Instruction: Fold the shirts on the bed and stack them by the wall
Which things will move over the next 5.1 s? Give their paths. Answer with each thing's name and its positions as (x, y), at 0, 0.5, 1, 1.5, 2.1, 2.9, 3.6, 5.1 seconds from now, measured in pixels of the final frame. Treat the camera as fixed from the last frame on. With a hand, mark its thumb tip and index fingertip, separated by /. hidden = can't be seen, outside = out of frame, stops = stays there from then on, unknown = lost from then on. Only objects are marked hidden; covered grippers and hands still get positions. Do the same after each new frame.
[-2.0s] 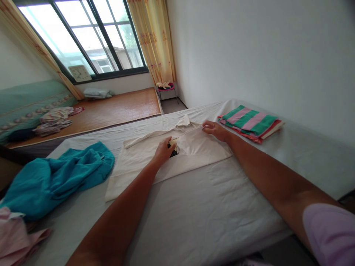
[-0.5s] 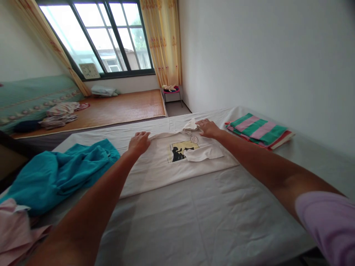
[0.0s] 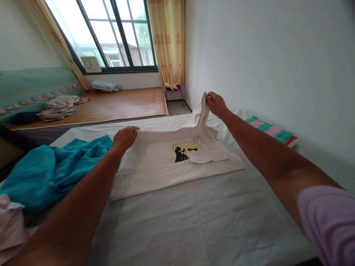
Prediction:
cream T-shirt with cartoon print: (176, 157) (176, 166) (177, 164) (177, 162) (176, 162) (179, 162) (184, 162) (177, 160)
left hand: (136, 132)/(139, 129) (133, 164)/(138, 161) (135, 167)/(140, 164) (136, 168)/(139, 166) (138, 151)/(136, 144) (150, 157)/(148, 148) (200, 157)/(202, 156) (204, 162)/(203, 151)
right hand: (203, 97)/(203, 101) (220, 155)/(219, 158) (223, 136)/(215, 128) (219, 130)/(215, 129) (218, 135)/(218, 129) (213, 144)/(208, 138) (237, 154)/(229, 151) (203, 154)/(197, 146)

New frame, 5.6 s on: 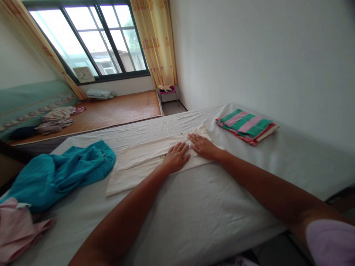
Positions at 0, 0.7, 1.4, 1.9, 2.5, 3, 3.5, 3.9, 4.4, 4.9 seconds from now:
cream T-shirt with cartoon print: (166, 157) (168, 158) (167, 158) (174, 156) (194, 150) (197, 147) (198, 146) (195, 148) (194, 148) (184, 154)
left hand: (190, 156)/(189, 146) (164, 156)/(160, 148) (121, 165)/(115, 163) (131, 155)/(132, 153) (182, 133)/(184, 133) (210, 134)/(207, 132) (187, 147)/(187, 140) (173, 144)/(171, 137) (173, 142)/(173, 133) (169, 141)/(171, 137)
right hand: (192, 146)/(188, 138) (198, 142)/(197, 135) (198, 143)/(197, 136) (213, 132)/(207, 129) (217, 130)/(211, 128) (207, 127)/(205, 133) (188, 154)/(182, 144) (207, 137)/(208, 131) (206, 138)/(205, 131) (202, 139)/(199, 138)

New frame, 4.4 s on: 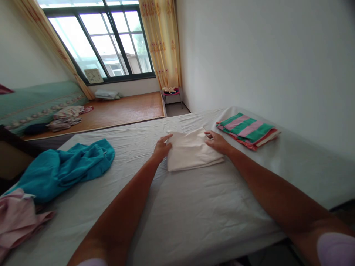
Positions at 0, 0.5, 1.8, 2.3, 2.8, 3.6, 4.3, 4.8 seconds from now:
cream T-shirt with cartoon print: (192, 151) (181, 156) (172, 160) (174, 160) (175, 160) (170, 159) (168, 161) (165, 161)
left hand: (171, 144)/(172, 135) (167, 142)/(170, 139) (161, 147)/(161, 141) (174, 149)/(175, 144) (162, 156)/(166, 148) (160, 159)/(164, 152) stops
right hand: (205, 141)/(204, 133) (200, 142)/(198, 141) (189, 142)/(192, 136) (177, 152)/(178, 145) (194, 145)/(194, 137) (192, 145)/(196, 153) (187, 147)/(189, 141) (186, 144)/(190, 139)

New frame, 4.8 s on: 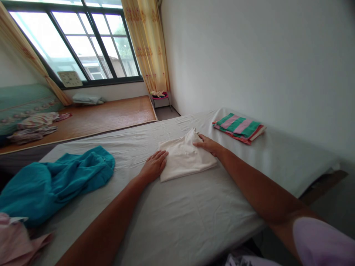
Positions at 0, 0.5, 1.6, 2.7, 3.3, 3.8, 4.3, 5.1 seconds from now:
cream T-shirt with cartoon print: (186, 157) (187, 158) (239, 126) (243, 127) stops
turquoise shirt: (58, 183) (58, 183) (58, 183) (68, 180) (182, 150) (173, 150) (177, 168) (170, 140)
left hand: (166, 160)/(168, 153) (166, 160)/(169, 153) (164, 160)/(165, 154) (64, 199)/(65, 193) (164, 134)/(166, 129) (138, 156)/(140, 154) (99, 156)/(103, 153) unknown
right hand: (193, 143)/(194, 138) (193, 148)/(193, 146) (263, 121)/(270, 114) (186, 161)/(179, 158) (202, 136)/(196, 137) (205, 143)/(200, 138) (209, 140)/(210, 142) (204, 109)/(207, 102)

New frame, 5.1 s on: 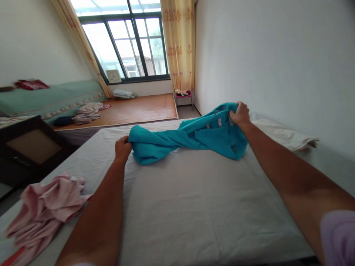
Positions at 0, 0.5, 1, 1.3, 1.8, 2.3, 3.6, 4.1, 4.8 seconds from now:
turquoise shirt: (189, 138) (188, 140) (185, 174) (184, 185) (183, 186) (179, 176) (187, 168) (184, 160) (183, 163)
right hand: (230, 111)/(235, 103) (220, 144)/(216, 138) (248, 145)/(242, 149) (231, 131)/(231, 133) (210, 130)/(210, 124) (215, 124)/(215, 120) (266, 162)/(257, 164) (241, 144)/(246, 149) (230, 144)/(234, 147)

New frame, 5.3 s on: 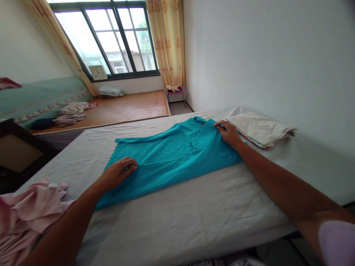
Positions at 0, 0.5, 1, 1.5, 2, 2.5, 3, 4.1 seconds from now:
turquoise shirt: (172, 159) (173, 156) (175, 157) (177, 156) (179, 154) (180, 152) (174, 155) (176, 155)
left hand: (137, 168)/(137, 168) (159, 175)/(165, 165) (114, 170)/(118, 169) (114, 178)/(117, 170) (114, 168)/(118, 162) (108, 169)/(111, 164) (142, 177)/(141, 163) (117, 177)/(115, 175)
right hand: (217, 127)/(213, 126) (192, 163)/(183, 158) (196, 166)/(188, 157) (196, 166)/(188, 158) (196, 166)/(188, 158) (196, 166)/(188, 158) (206, 160)/(198, 152) (229, 147)/(223, 136)

